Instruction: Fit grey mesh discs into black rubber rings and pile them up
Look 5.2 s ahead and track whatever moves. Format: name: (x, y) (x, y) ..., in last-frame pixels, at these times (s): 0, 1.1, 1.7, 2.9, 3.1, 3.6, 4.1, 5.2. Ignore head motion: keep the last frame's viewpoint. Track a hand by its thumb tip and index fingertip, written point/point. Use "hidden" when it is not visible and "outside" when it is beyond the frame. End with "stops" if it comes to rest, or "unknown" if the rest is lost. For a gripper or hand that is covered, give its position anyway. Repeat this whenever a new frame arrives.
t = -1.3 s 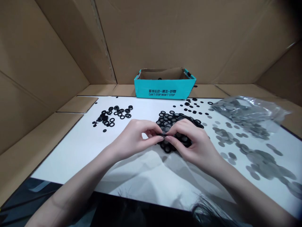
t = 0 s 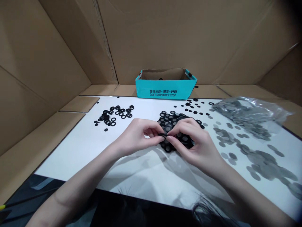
black rubber ring with grey mesh disc: (165, 136) (167, 135) (171, 136) (176, 130) hidden hidden hidden hidden
left hand: (163, 138)/(163, 139) (166, 138)/(163, 140) (179, 147)/(173, 135) (154, 127)/(159, 118) (127, 114)/(126, 113) (108, 115)/(109, 112) (113, 113)/(114, 113) (103, 121)/(104, 121)
right hand: (170, 135)/(172, 141) (171, 135)/(174, 142) (173, 135)/(176, 144) (176, 129)/(176, 129) (191, 121)/(191, 119) (200, 122)/(199, 124) (225, 131)/(225, 133) (224, 131)/(225, 133)

